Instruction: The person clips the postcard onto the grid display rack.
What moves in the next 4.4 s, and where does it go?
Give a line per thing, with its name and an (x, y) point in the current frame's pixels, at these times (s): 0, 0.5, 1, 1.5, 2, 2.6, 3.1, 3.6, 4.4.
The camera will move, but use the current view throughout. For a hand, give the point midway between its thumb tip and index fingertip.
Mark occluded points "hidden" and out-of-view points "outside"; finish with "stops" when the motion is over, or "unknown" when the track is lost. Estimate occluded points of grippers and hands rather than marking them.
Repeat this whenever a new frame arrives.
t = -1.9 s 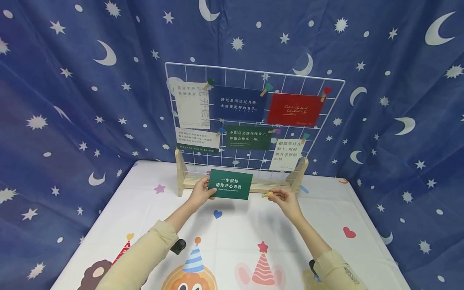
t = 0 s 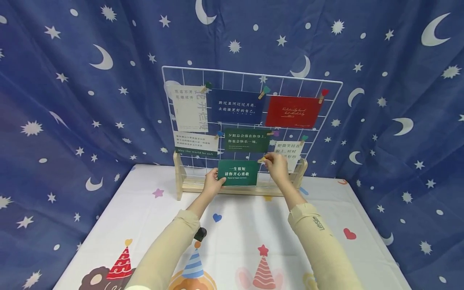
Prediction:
right hand: (264, 159) (262, 157) (258, 159) stops

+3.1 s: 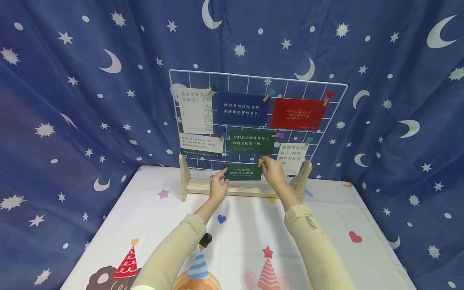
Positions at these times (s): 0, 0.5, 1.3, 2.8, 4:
left hand: (226, 174) (225, 176) (226, 173) (223, 164) (224, 165)

